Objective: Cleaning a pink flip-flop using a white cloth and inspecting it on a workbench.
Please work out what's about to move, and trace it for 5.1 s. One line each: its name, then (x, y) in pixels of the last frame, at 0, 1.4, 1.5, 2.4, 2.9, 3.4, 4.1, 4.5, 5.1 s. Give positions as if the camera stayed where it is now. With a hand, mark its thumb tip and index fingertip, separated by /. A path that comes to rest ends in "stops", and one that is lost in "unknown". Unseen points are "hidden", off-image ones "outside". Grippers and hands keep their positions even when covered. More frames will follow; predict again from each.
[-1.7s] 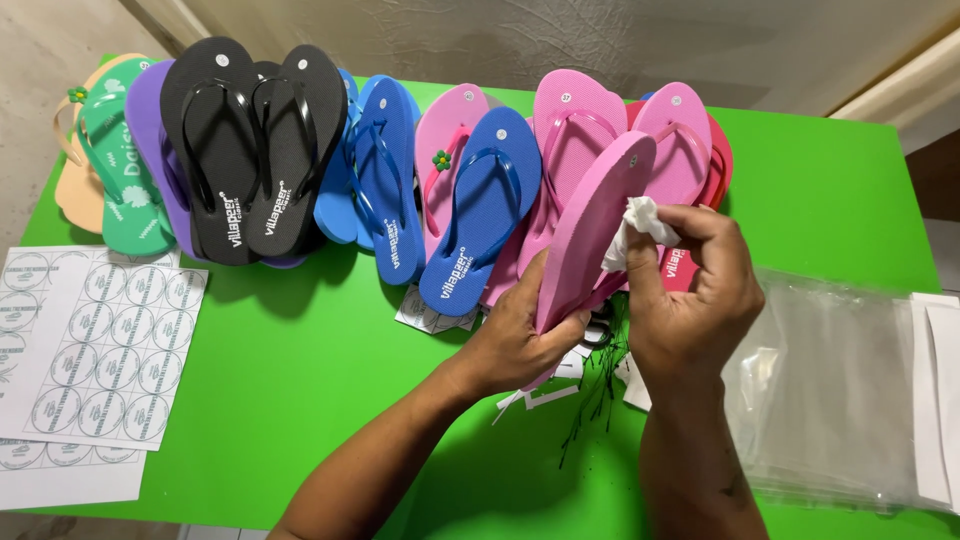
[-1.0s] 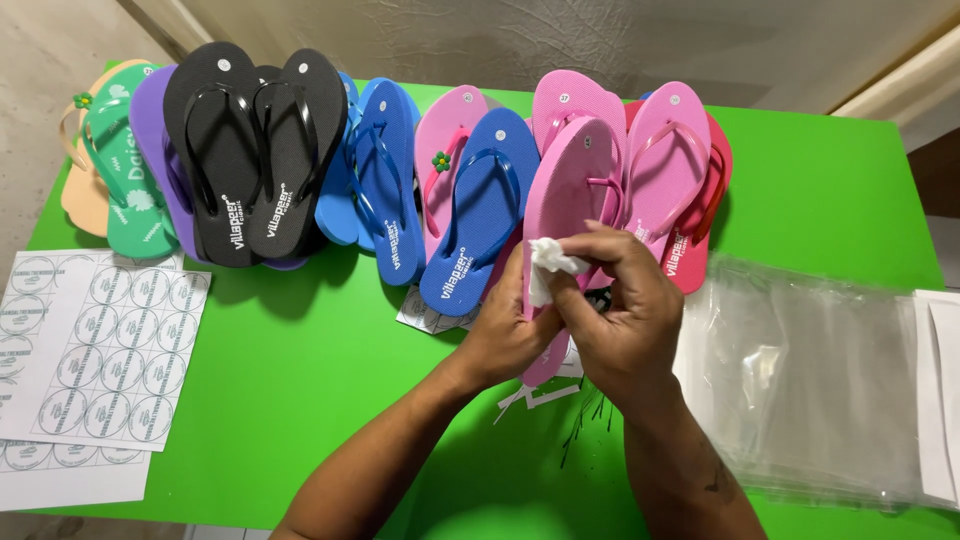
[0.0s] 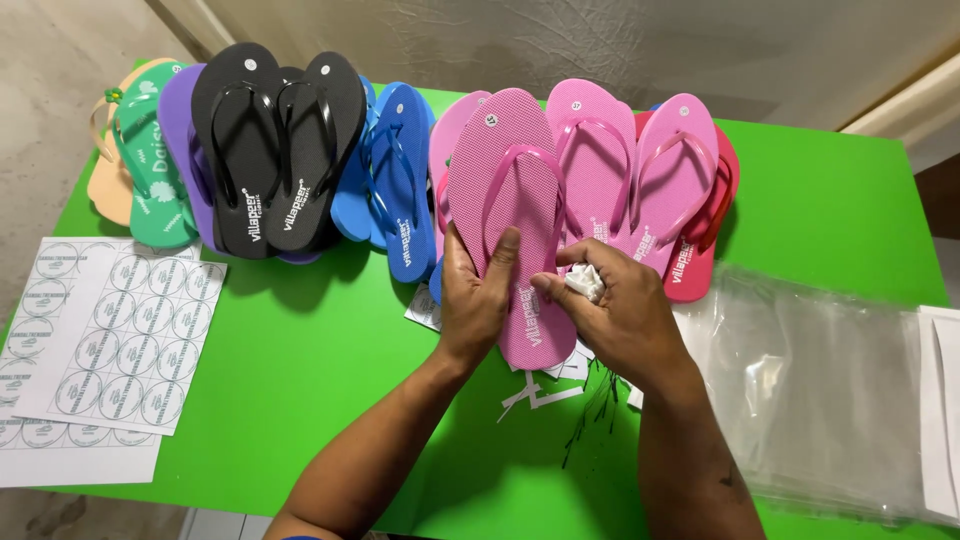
pink flip-flop: (514, 228) (528, 302) (518, 290) (480, 332) (357, 375) stops
pink flip-flop: (591, 172) (591, 172) (591, 172) (591, 172) (591, 172) (591, 172) (591, 172) (617, 193) (529, 267)
white cloth: (583, 280) (604, 273) (584, 281) (621, 362) (617, 362) (604, 364) (612, 360) (663, 352) (600, 376)
left hand: (518, 231)/(495, 193) (497, 213)/(513, 241) (471, 190)/(502, 230) (471, 237)/(471, 219) (338, 289)/(339, 284) (357, 306)/(351, 295) (582, 190)/(555, 186) (624, 261)/(606, 263) (483, 259)/(489, 221)
right hand: (536, 287)/(549, 270) (561, 239)/(560, 264) (540, 269)/(543, 281) (591, 332)/(593, 353) (587, 330)/(588, 351) (573, 336)/(577, 357) (583, 335)/(590, 355) (638, 317)/(686, 302) (550, 360)/(551, 361)

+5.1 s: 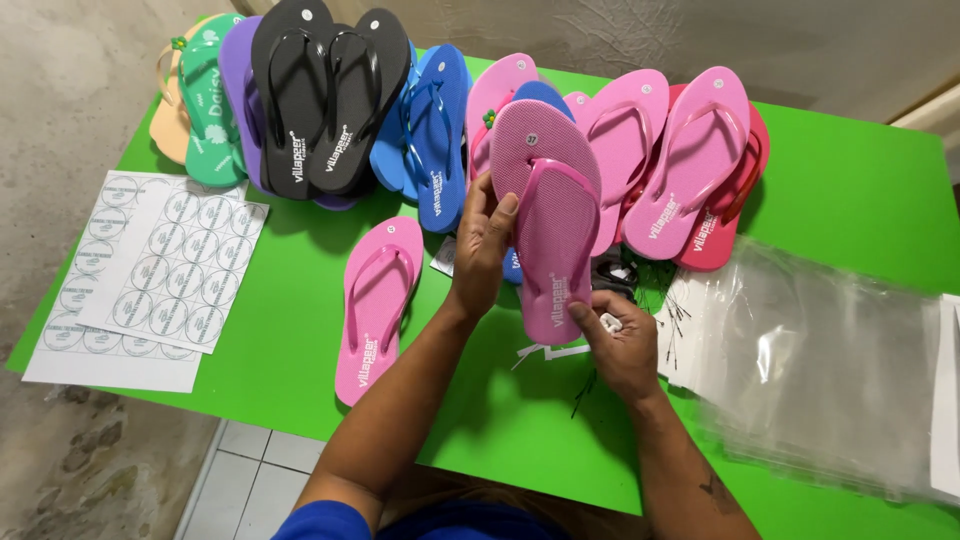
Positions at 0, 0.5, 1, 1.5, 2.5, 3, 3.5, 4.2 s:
pink flip-flop: (549, 220) (553, 246) (542, 273) (543, 281) (510, 255) (511, 227) (513, 230) (560, 264)
white cloth: (610, 322) (587, 327) (610, 244) (561, 232) (565, 235) (565, 228) (550, 239) (601, 213)
left hand: (508, 195)/(515, 163) (540, 221)/(540, 186) (554, 244)/(538, 215) (554, 249)/(545, 228) (504, 215)/(488, 196) (514, 232)/(487, 187) (520, 232)/(493, 189) (528, 225)/(550, 205)
right hand: (563, 304)/(564, 307) (542, 322)/(559, 319) (629, 203)/(612, 211) (563, 218)/(554, 223) (550, 228)/(543, 267) (573, 214)/(560, 198) (552, 242)/(555, 234) (612, 197)/(611, 190)

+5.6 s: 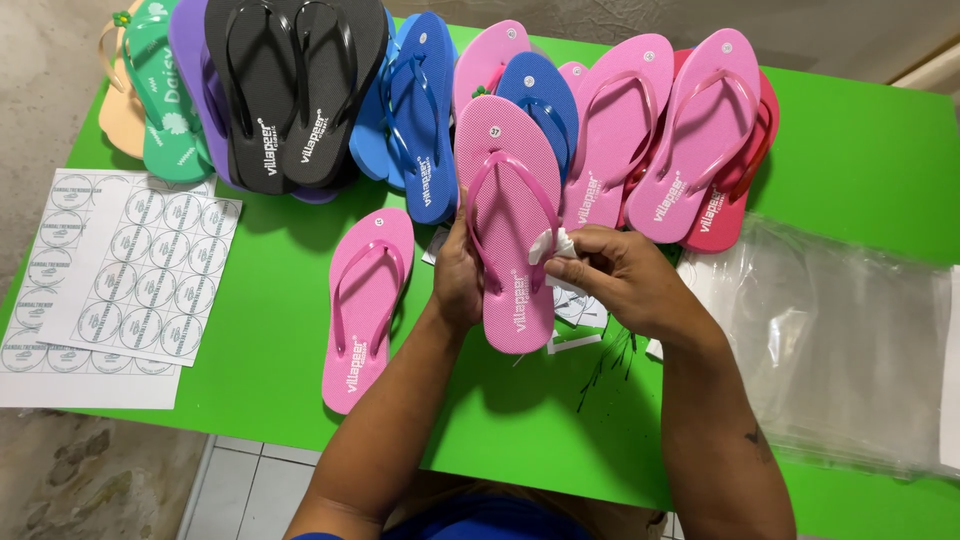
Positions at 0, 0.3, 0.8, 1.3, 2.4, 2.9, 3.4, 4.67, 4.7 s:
pink flip-flop: (511, 222) (539, 233) (550, 245) (548, 241) (585, 290) stops
white cloth: (550, 247) (616, 202) (545, 238) (582, 223) (633, 217) (603, 219) (671, 184) (662, 200) (662, 196)
left hand: (462, 188)/(507, 184) (502, 198)/(541, 189) (535, 219)/(560, 189) (525, 214)/(544, 184) (613, 285)/(610, 261) (612, 286)/(614, 245) (615, 283)/(609, 264) (604, 289)/(607, 251) (608, 295)/(608, 251)
right hand: (542, 267)/(533, 267) (610, 204)/(613, 197) (556, 245)/(541, 231) (595, 226)/(587, 216) (634, 211)/(649, 201) (599, 218)/(611, 208) (671, 176)/(693, 175) (647, 195)/(665, 188) (653, 192)/(670, 185)

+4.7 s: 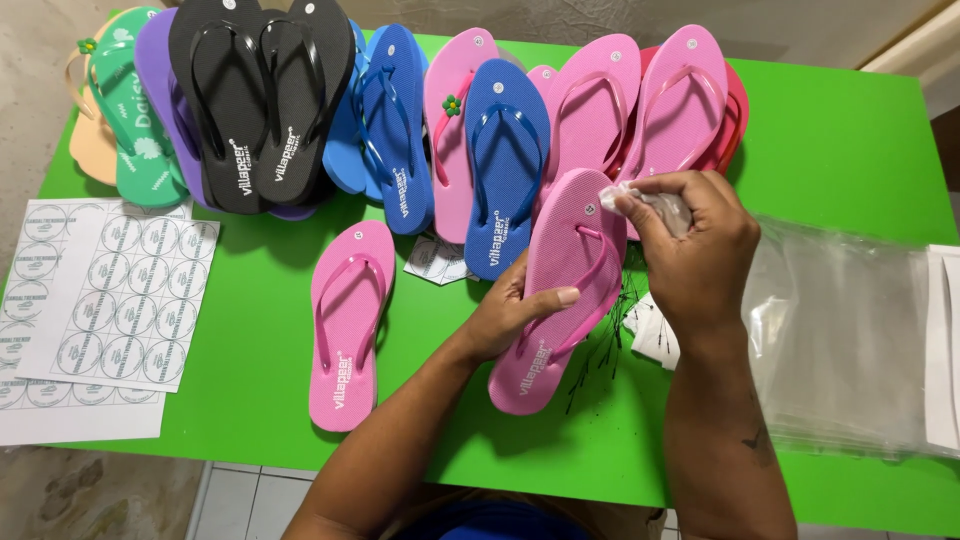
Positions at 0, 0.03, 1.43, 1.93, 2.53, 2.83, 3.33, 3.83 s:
pink flip-flop: (564, 288) (565, 288) (567, 283) (552, 277) (542, 274) (552, 277) (549, 273) (558, 280)
white cloth: (630, 201) (630, 198) (634, 201) (584, 252) (564, 215) (615, 182) (563, 263) (571, 254)
left hand: (580, 292)/(581, 254) (584, 298)/(582, 254) (578, 288)/(577, 267) (525, 250)/(562, 225) (492, 228)/(553, 237) (491, 219)/(550, 237) (499, 235)/(550, 242) (527, 245)/(570, 232)
right hand: (615, 197)/(632, 189) (621, 194)/(637, 186) (635, 198)/(649, 194) (597, 248)/(587, 231) (571, 216)/(575, 208) (607, 180)/(636, 179) (565, 271)/(570, 253) (574, 258)/(583, 253)

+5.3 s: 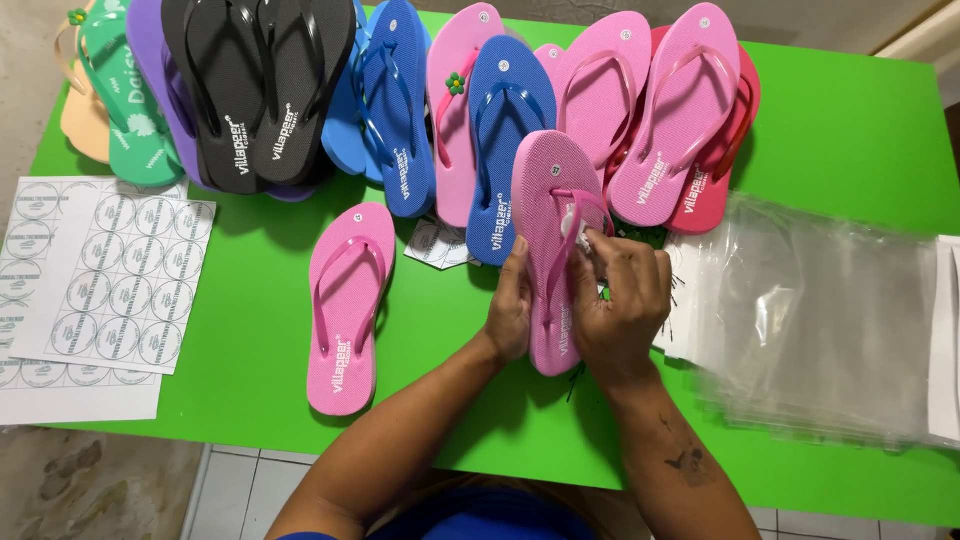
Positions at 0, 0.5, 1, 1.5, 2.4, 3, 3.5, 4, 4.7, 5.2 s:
pink flip-flop: (558, 247) (563, 236) (564, 231) (571, 223) (485, 181) (482, 184) (479, 200) (463, 197) (505, 206) (562, 228)
white cloth: (576, 228) (558, 237) (569, 246) (584, 240) (497, 284) (485, 291) (519, 259) (558, 246) (557, 283) (590, 234)
left hand: (522, 236)/(573, 229) (539, 242)/(586, 229) (534, 232)/(585, 231) (543, 224)/(587, 244) (453, 181)/(505, 172) (448, 192)/(510, 177) (482, 214)/(514, 201) (457, 201)/(507, 195) (540, 234)/(538, 232) (568, 269)/(569, 266)
right hand: (568, 248)/(589, 230) (562, 260)/(574, 252) (563, 252)/(574, 248) (576, 249)/(589, 240) (505, 299)/(507, 289) (492, 304)/(494, 292) (515, 278)/(529, 270) (554, 257)/(566, 249) (537, 276)/(537, 258) (576, 246)/(596, 246)

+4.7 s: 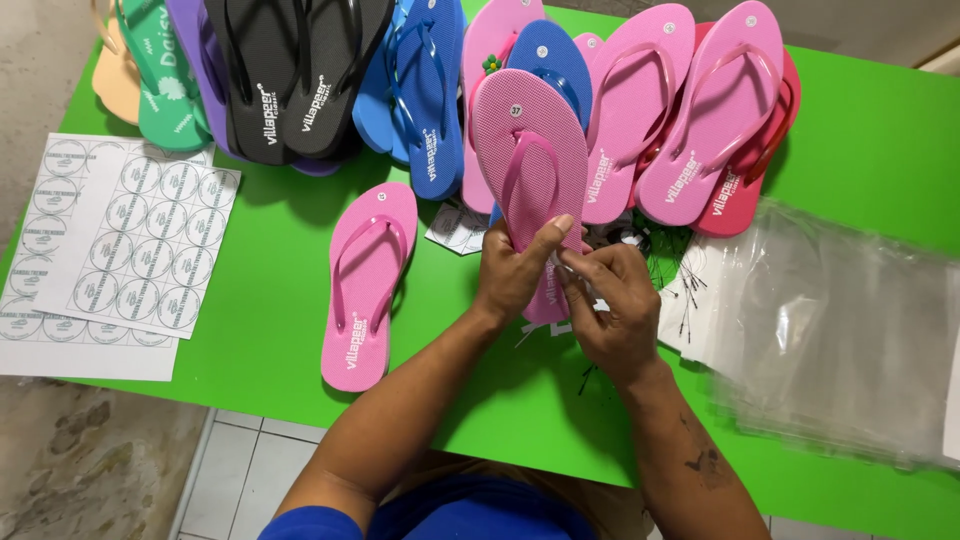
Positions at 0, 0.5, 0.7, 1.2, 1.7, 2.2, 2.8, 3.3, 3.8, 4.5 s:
pink flip-flop: (534, 195) (591, 222) (568, 209) (566, 203) (480, 181) (570, 209) (602, 233) (584, 227) (642, 266) (610, 244)
white cloth: (582, 276) (619, 230) (604, 239) (640, 230) (553, 250) (596, 236) (683, 216) (646, 229) (702, 222) (674, 243)
left hand: (568, 226)/(565, 224) (594, 264)/(594, 261) (576, 242)/(582, 235) (590, 243)/(586, 226) (504, 197)/(514, 178) (579, 239)/(587, 241) (607, 266)/(614, 256) (590, 251)/(601, 252) (639, 307)/(634, 290) (571, 217)/(630, 287)
right hand: (562, 268)/(564, 250) (604, 240)/(624, 242) (595, 241)/(617, 251) (644, 227)/(651, 236) (562, 264)/(568, 257) (599, 241)/(613, 237) (683, 224)/(698, 234) (646, 224)/(663, 246) (704, 220)/(721, 244) (708, 216)/(717, 199)

